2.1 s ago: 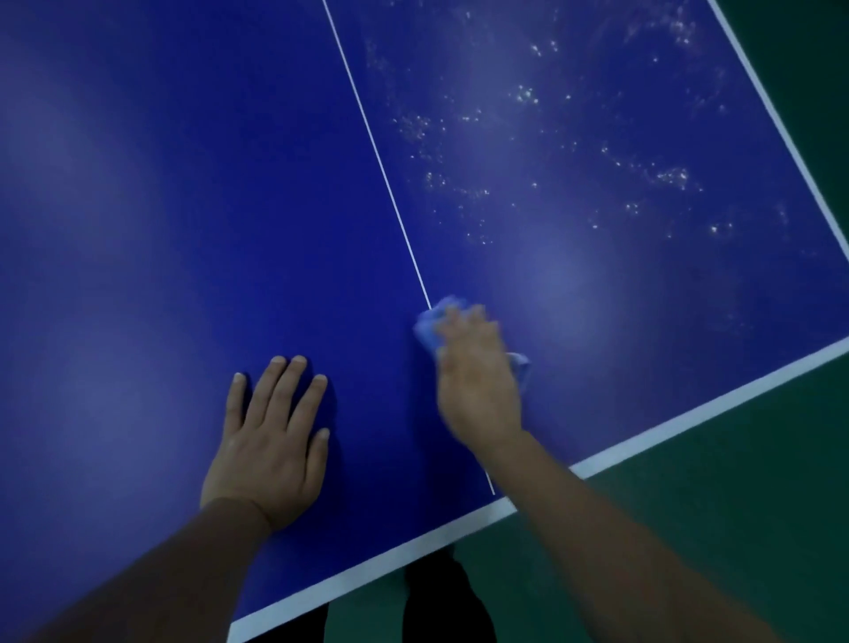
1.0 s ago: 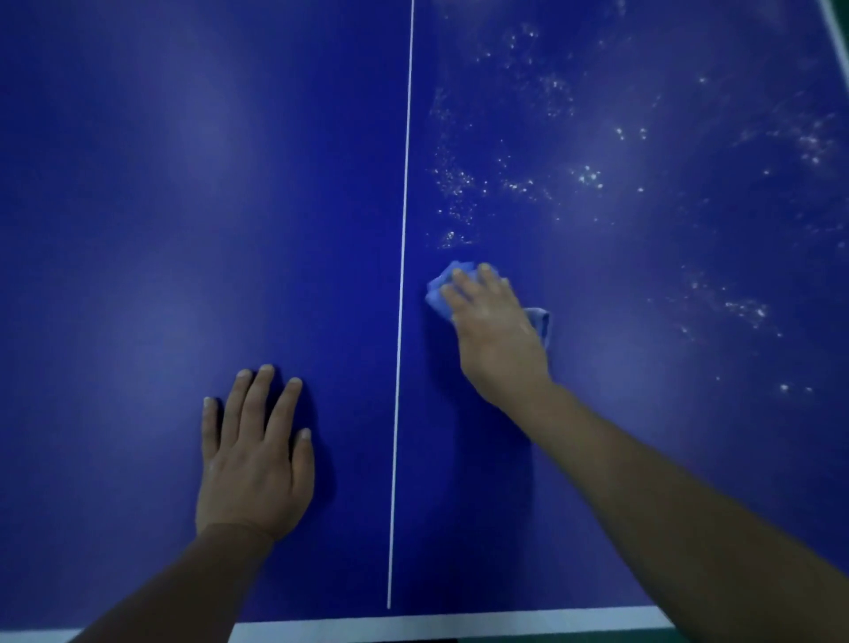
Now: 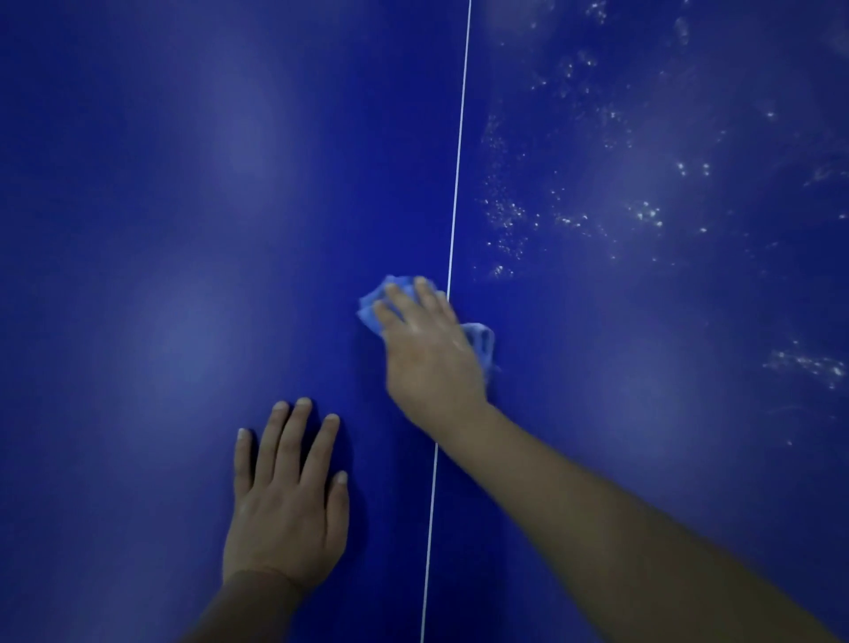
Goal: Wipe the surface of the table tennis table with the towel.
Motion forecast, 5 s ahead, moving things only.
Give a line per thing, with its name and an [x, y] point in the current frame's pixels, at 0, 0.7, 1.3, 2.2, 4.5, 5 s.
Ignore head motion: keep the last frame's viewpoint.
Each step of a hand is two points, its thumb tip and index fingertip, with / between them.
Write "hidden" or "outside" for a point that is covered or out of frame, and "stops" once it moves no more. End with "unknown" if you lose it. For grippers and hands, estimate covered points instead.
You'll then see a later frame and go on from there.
blue towel: [423, 326] [568, 261] [654, 237] [684, 153] [758, 179] [711, 212]
left hand: [335, 475]/[324, 422] [380, 380]/[363, 339] [406, 318]/[391, 286] stops
right hand: [412, 345]/[389, 303] [569, 268]/[549, 232] [654, 248]/[642, 218] [677, 157]/[672, 149] [746, 163]/[745, 162] [705, 199]/[703, 184]

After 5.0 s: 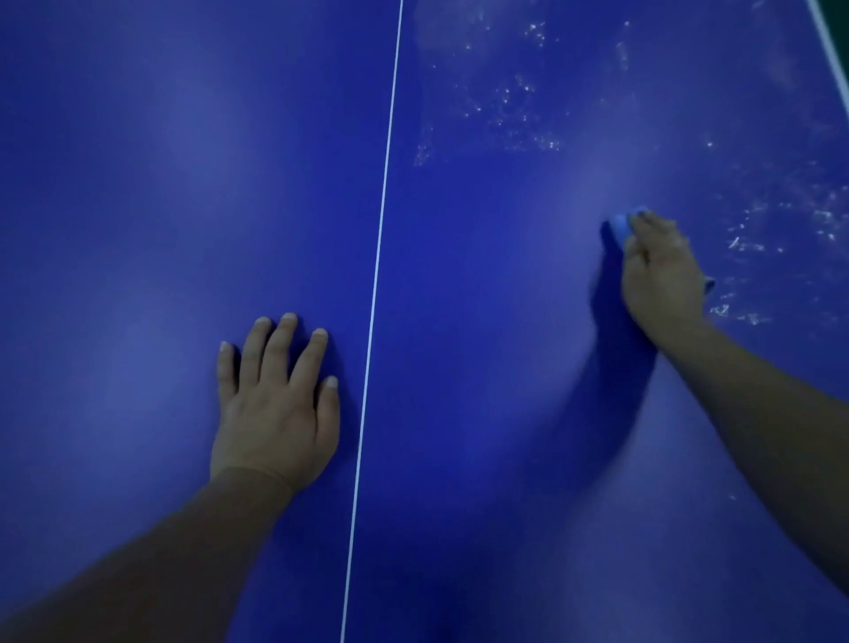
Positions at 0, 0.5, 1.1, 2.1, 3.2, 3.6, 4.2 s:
blue towel: [653, 252] [585, 402] [616, 515] outside outside outside outside
left hand: [324, 381]/[310, 337] [319, 443]/[309, 376] outside/[286, 630] outside outside outside outside
right hand: [646, 239]/[645, 222] [566, 415]/[552, 371] [585, 513]/[588, 465] outside/[772, 626] outside outside outside

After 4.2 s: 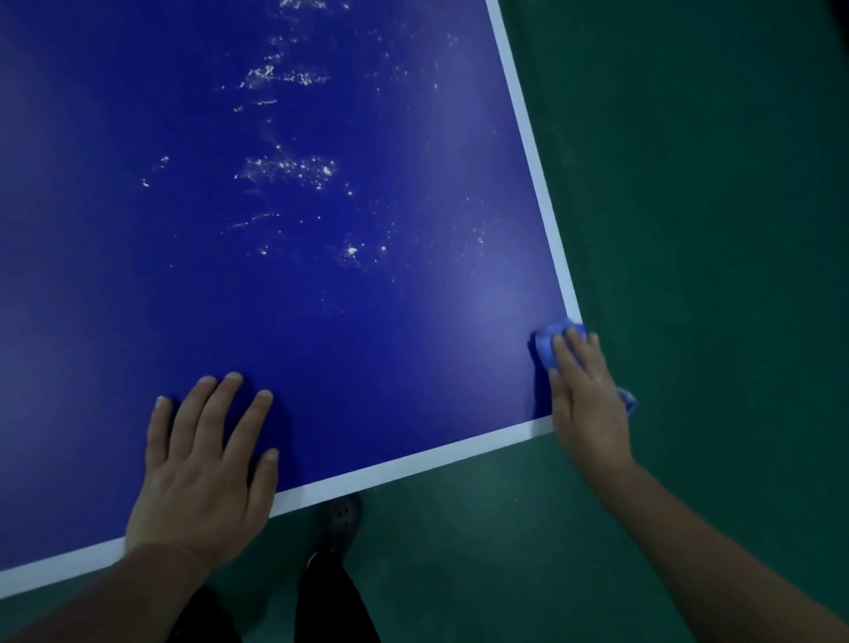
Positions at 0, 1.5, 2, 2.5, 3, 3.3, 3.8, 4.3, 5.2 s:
blue towel: [578, 366] [491, 381] [595, 307] [612, 321] [454, 387] [430, 383] [426, 396] [551, 357] [417, 388]
left hand: [267, 449]/[249, 395] [262, 452]/[251, 395] [263, 451]/[249, 395] [263, 451]/[249, 395] [263, 449]/[253, 395] [254, 449]/[251, 399] [134, 457]/[128, 408] [143, 456]/[132, 405] [142, 454]/[133, 402]
right hand: [557, 372]/[553, 341] [461, 392]/[459, 360] [555, 321]/[568, 327] [599, 329]/[607, 317] [468, 354]/[467, 326] [431, 374]/[459, 339] [536, 353]/[523, 367] [514, 332]/[549, 305] [358, 402]/[377, 353]

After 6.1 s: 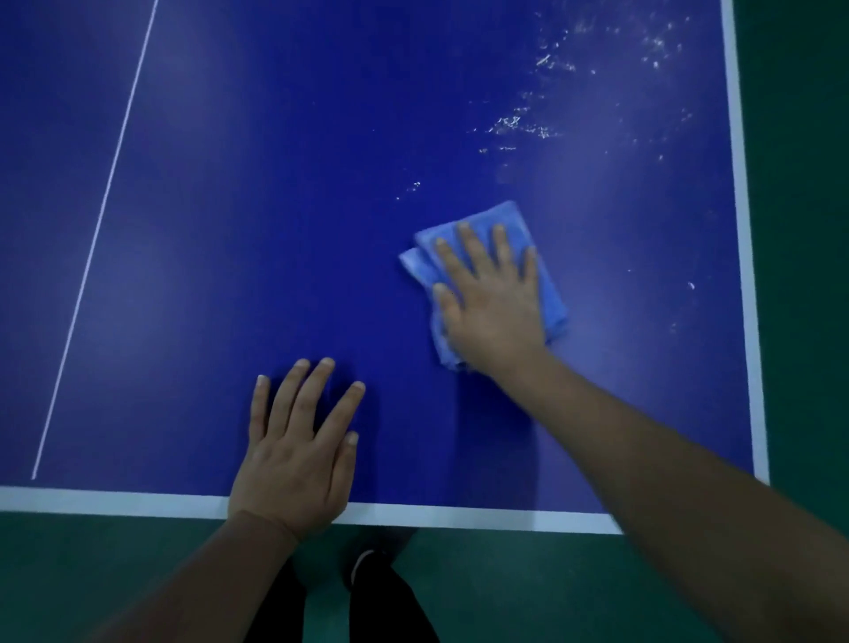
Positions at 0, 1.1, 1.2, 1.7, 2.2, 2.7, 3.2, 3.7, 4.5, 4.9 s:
blue towel: [487, 285] [692, 377] [689, 378] [720, 447] [690, 408] [763, 206] [726, 324] [699, 322] [717, 384] [718, 459]
left hand: [348, 431]/[348, 384] [350, 429]/[346, 383] [350, 430]/[346, 383] [474, 475]/[448, 420] [593, 460]/[571, 410] [587, 455]/[568, 407] [590, 457]/[569, 408] [591, 460]/[547, 409] [590, 459]/[547, 414] [594, 461]/[548, 416]
right hand: [444, 286]/[447, 246] [653, 360]/[667, 322] [654, 353]/[677, 320] [678, 428]/[685, 382] [649, 410]/[636, 366] [788, 185]/[781, 161] [700, 318]/[685, 283] [662, 321]/[647, 287] [694, 409]/[653, 374] [692, 487]/[658, 446]

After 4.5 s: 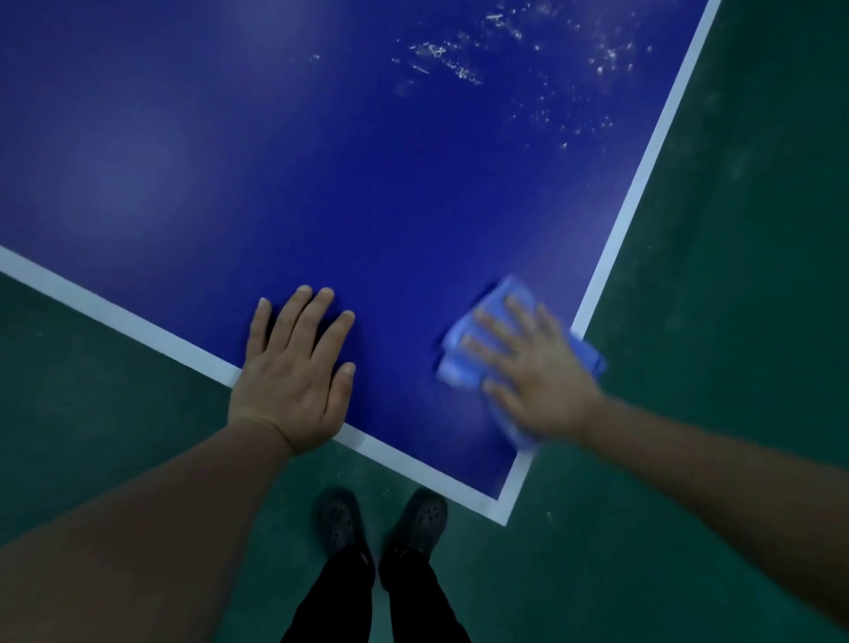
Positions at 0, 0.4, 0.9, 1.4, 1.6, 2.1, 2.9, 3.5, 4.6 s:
blue towel: [517, 361] [483, 428] [459, 349] [423, 257] [450, 141] [449, 16] [344, 136] [336, 28] [405, 206]
left hand: [346, 361]/[338, 315] [346, 362]/[336, 316] [347, 365]/[337, 321] [337, 358]/[321, 317] [352, 297]/[312, 271] [332, 250]/[285, 242] [330, 253]/[273, 241] [331, 255]/[284, 255] [321, 249]/[279, 245]
right hand: [484, 374]/[465, 330] [443, 441]/[430, 390] [413, 350]/[412, 302] [386, 281]/[360, 245] [412, 158]/[391, 119] [415, 15]/outside [309, 161]/[272, 121] [312, 63]/[280, 37] [424, 242]/[380, 256]

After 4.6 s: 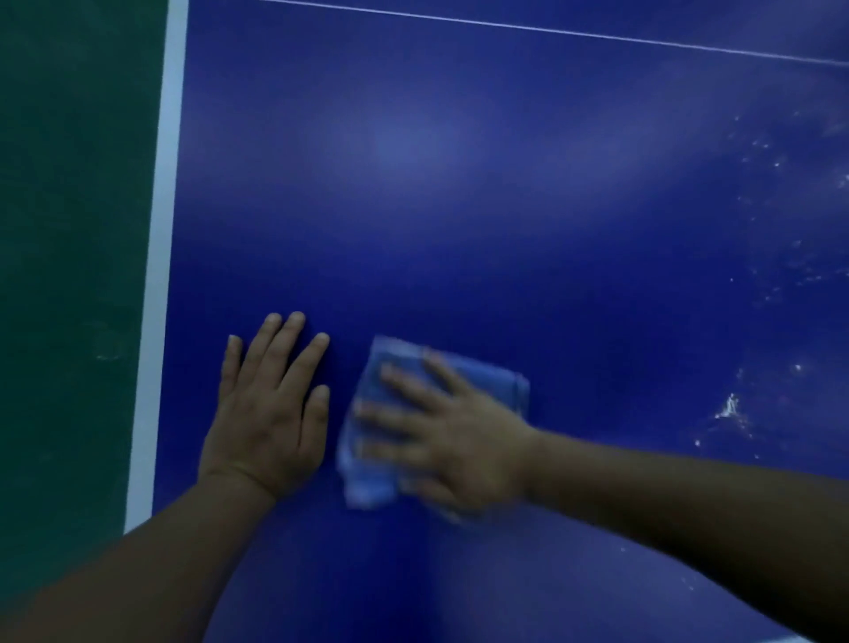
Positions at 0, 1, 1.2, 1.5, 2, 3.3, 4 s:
blue towel: [430, 424] [572, 498] [607, 576] [628, 561] [665, 578] [823, 596] [684, 570]
left hand: [320, 383]/[313, 336] [328, 476]/[326, 405] outside/[375, 559] outside/[396, 576] outside/[397, 570] outside/[545, 579] [602, 632]/[563, 558]
right hand: [405, 470]/[362, 434] [519, 504]/[509, 443] [564, 600]/[529, 546] [576, 560]/[568, 496] [620, 558]/[627, 498] [795, 564]/[827, 530] [653, 606]/[615, 555]

